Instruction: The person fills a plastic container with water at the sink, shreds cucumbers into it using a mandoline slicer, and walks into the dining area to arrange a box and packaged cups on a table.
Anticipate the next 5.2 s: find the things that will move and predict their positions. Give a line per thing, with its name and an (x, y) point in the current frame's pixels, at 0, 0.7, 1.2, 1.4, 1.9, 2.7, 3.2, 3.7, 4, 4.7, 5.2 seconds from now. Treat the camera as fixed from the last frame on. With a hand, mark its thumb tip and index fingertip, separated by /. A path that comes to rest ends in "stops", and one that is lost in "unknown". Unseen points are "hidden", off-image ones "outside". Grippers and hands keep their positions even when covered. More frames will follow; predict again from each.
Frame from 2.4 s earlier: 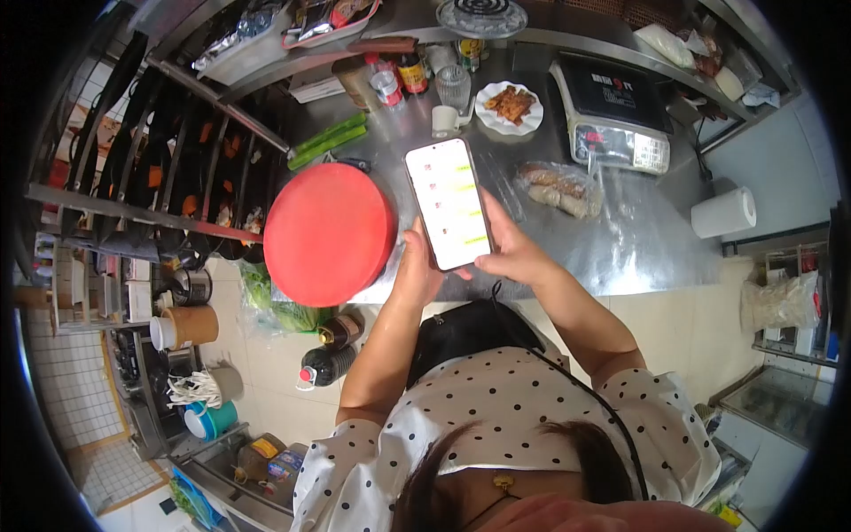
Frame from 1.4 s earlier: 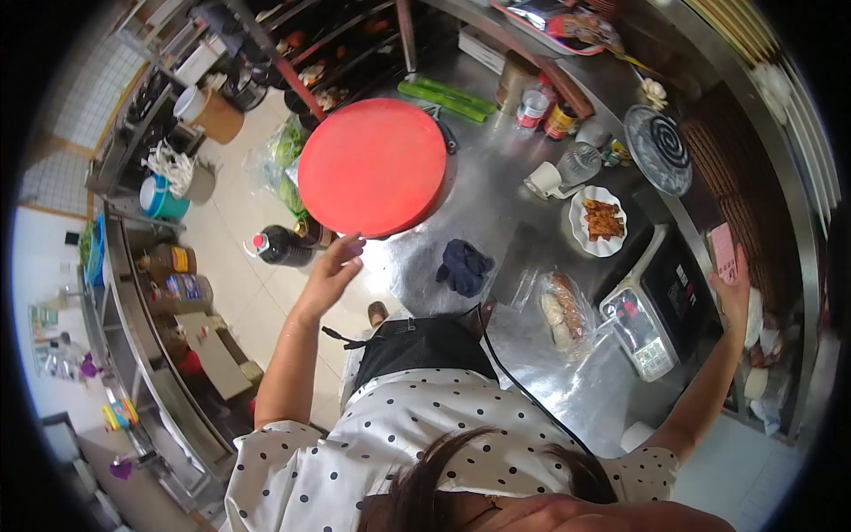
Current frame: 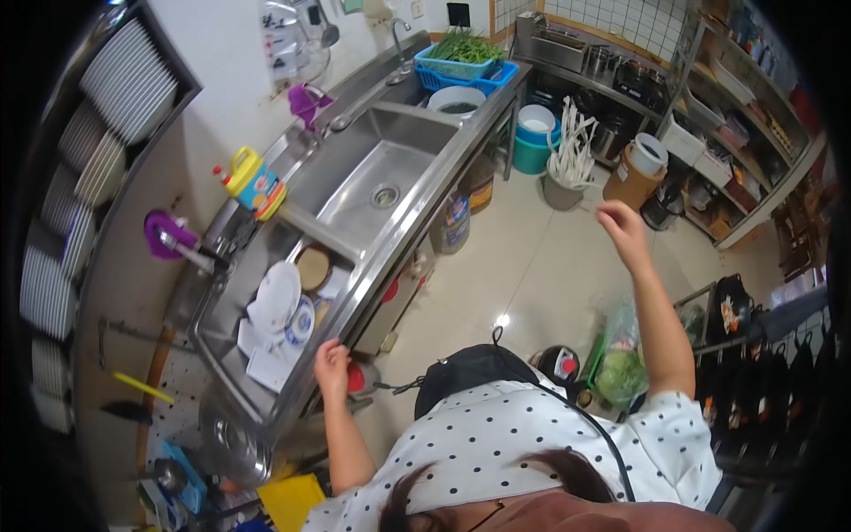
mint green mandoline slicer: hidden outside outside outside outside outside outside (525, 89) (652, 307) outside outside
left hand: (343, 349)/(339, 341) (331, 202)/(323, 203) (484, 226)/(478, 244) (527, 208)/(523, 230) (526, 177)/(522, 198) (477, 285)/(455, 277) (457, 131)/(444, 151) (511, 128)/(470, 105) (672, 369)/(549, 310) outside outside
right hand: (600, 215)/(599, 211) (387, 11)/(386, 13) outside/(359, 3) outside/(359, 2) outside outside outside (441, 61)/(443, 55) (494, 344)/(506, 360) (223, 531)/(215, 528) (193, 501)/(191, 498)

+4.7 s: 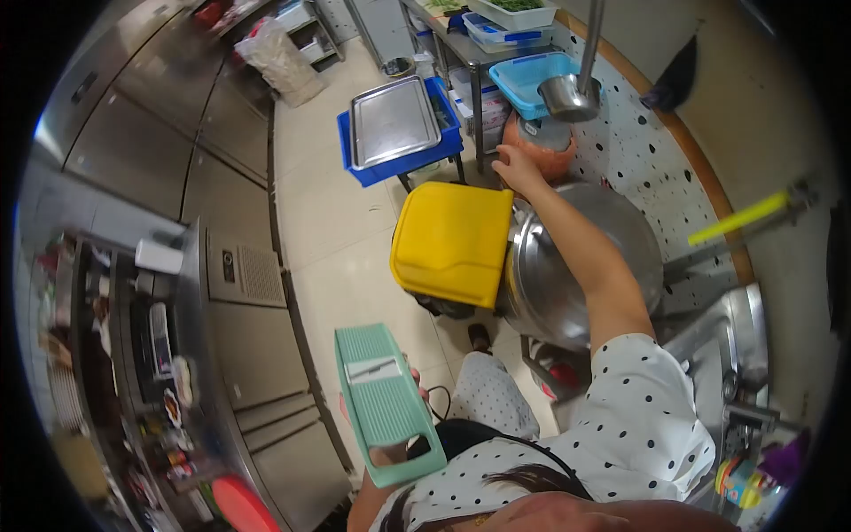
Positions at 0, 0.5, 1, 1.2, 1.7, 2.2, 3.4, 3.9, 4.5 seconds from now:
mint green mandoline slicer: (384, 402) (343, 280) (343, 254) (339, 260) (408, 358) (552, 314) (680, 427) (689, 431) (677, 433)
clear plastic container with blue clips: (536, 77) (546, 79) (543, 57) (527, 45) (504, 244) (674, 351) (666, 421) stops
chrome faucet with purple cloth: (745, 481) (745, 481) (745, 481) (745, 481) (745, 481) (745, 481) (743, 410) (730, 411) (730, 411)
left hand: (341, 395)/(394, 366) (310, 286)/(349, 271) (308, 263)/(351, 247) (304, 270)/(350, 250) (374, 344)/(411, 306) (541, 293)/(566, 285) (682, 414)/(680, 403) (688, 427)/(687, 407) (679, 422)/(679, 407)
right hand: (495, 164)/(500, 148) (522, 101)/(524, 97) (531, 68)/(532, 66) (509, 73)/(512, 71) (537, 294)/(552, 287) (666, 402)/(658, 399) (733, 406)/(736, 401) (708, 421)/(715, 419) (670, 442)/(675, 441)

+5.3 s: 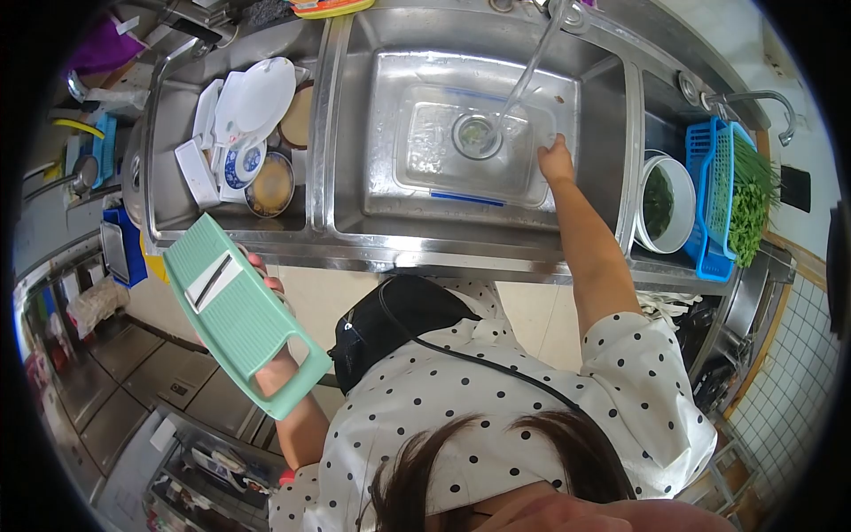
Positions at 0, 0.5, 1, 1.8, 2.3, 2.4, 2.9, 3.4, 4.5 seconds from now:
mint green mandoline slicer: (243, 314) (251, 313) (255, 316) (262, 306) (264, 306) (264, 306) (263, 306) (265, 306) (252, 323)
left hand: (203, 330)/(224, 253) (208, 317)/(228, 250) (212, 320)/(233, 252) (216, 306)/(246, 242) (214, 305)/(248, 243) (214, 304)/(247, 243) (215, 305)/(247, 243) (214, 305)/(250, 241) (209, 320)/(231, 265)

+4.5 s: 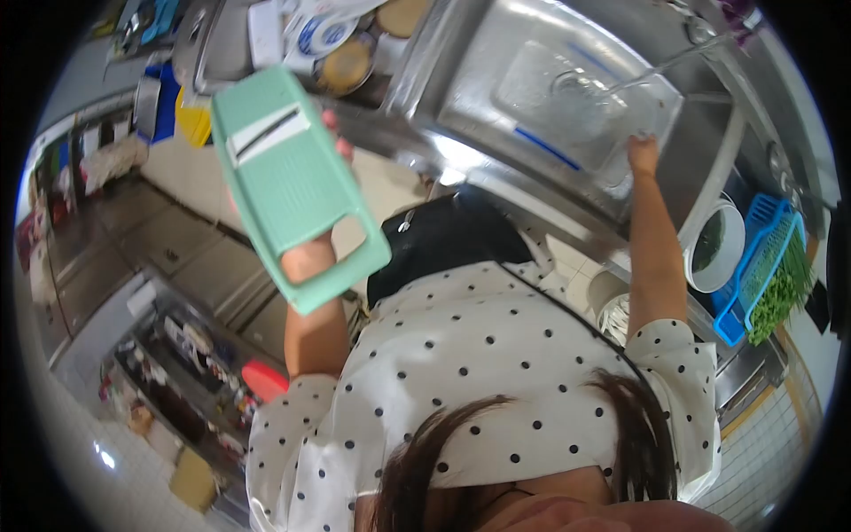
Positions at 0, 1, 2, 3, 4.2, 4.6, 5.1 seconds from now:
mint green mandoline slicer: (295, 184) (298, 180) (466, 57) (393, 96) (223, 403) stops
clear plastic container with blue clips: (569, 104) (578, 99) (578, 99) (615, 92) (217, 320) (230, 333) (230, 340)
left hand: (242, 166)/(297, 109) (238, 193)/(292, 102) (449, 15)/(487, 37) (315, 65)/(391, 47) (226, 414)/(215, 398) (232, 408)/(224, 396) (232, 412)/(227, 398)
right hand: (628, 136)/(638, 132) (681, 25)/(684, 22) (665, 97)/(671, 91) (627, 169)/(625, 143) (176, 316)/(180, 314) (191, 335)/(195, 335) (193, 348)/(197, 348)

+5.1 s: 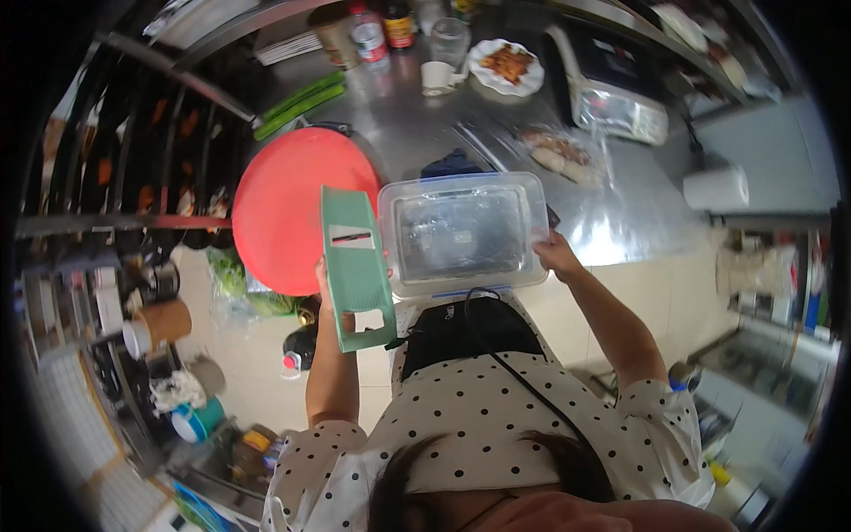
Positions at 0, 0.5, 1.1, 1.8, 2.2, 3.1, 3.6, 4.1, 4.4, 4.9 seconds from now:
mint green mandoline slicer: (358, 266) (353, 207) (248, 203) (240, 188) (369, 150) (442, 199) (455, 203) (433, 171) (460, 191) (461, 194)
clear plastic container with blue clips: (464, 234) (462, 184) (400, 165) stops
long green cucumber: (300, 97) (300, 97) (300, 97) (317, 95) (435, 168) (453, 173) (453, 118) (488, 227) (477, 181) (468, 105)
left hand: (320, 251)/(367, 237) (316, 197)/(363, 181) (210, 225)/(256, 177) (209, 187)/(249, 158) (339, 129)/(381, 129) (417, 162)/(460, 161) (433, 171)/(470, 175) (409, 144)/(448, 146) (442, 154)/(479, 155) (450, 165)/(481, 167)
right hand: (534, 247)/(528, 233) (530, 200)/(523, 193) (349, 92)/(342, 85) (306, 94)/(309, 75) (425, 157)/(431, 136) (444, 157)/(451, 121) (434, 95)/(444, 69) (482, 214)/(487, 170) (468, 172)/(471, 126) (450, 77)/(451, 54)

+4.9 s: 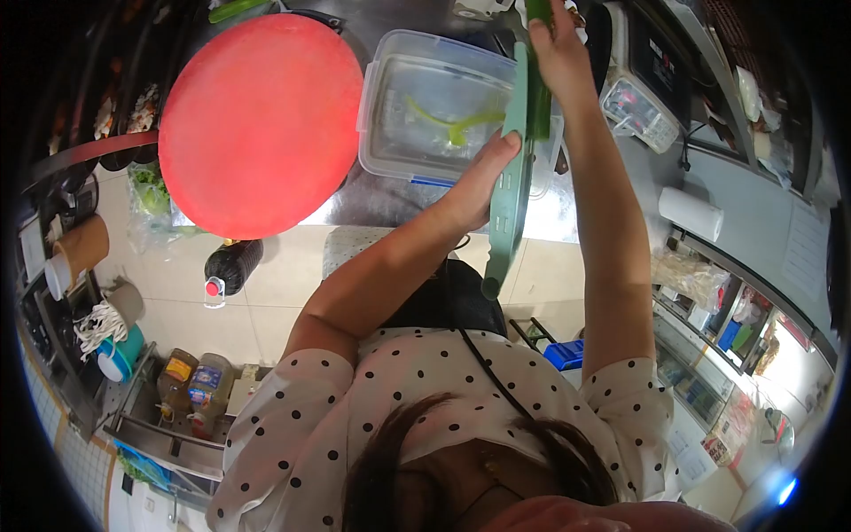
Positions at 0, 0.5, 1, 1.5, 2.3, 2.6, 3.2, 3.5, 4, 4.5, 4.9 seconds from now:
mint green mandoline slicer: (511, 173) (508, 137) (534, 169) (511, 165) (484, 144) (486, 143) (507, 161) (515, 194) (512, 189) (502, 195) (467, 120)
long green cucumber: (540, 60) (541, 217) (564, 113) (590, 54) (522, 189) (519, 188) (538, 184) (557, 124) (552, 111) (599, 43) (525, 207)
left hand: (514, 136)/(542, 148) (498, 92)/(536, 114) (537, 135)/(563, 149) (506, 125)/(534, 136) (458, 93)/(515, 104) (448, 86)/(522, 93) (477, 104)/(563, 121) (492, 137)/(558, 153) (505, 144)/(554, 156) (484, 152)/(526, 166) (429, 73)/(491, 83)
right hand: (543, 23)/outside (536, 207)/(559, 156) (563, 89)/(582, 48) (593, 12)/outside (516, 225)/(550, 146) (524, 312)/(524, 224) (523, 315)/(540, 227) (536, 250)/(560, 142) (555, 62)/(571, 30) (627, 5)/(617, 11) (516, 206)/(525, 129)

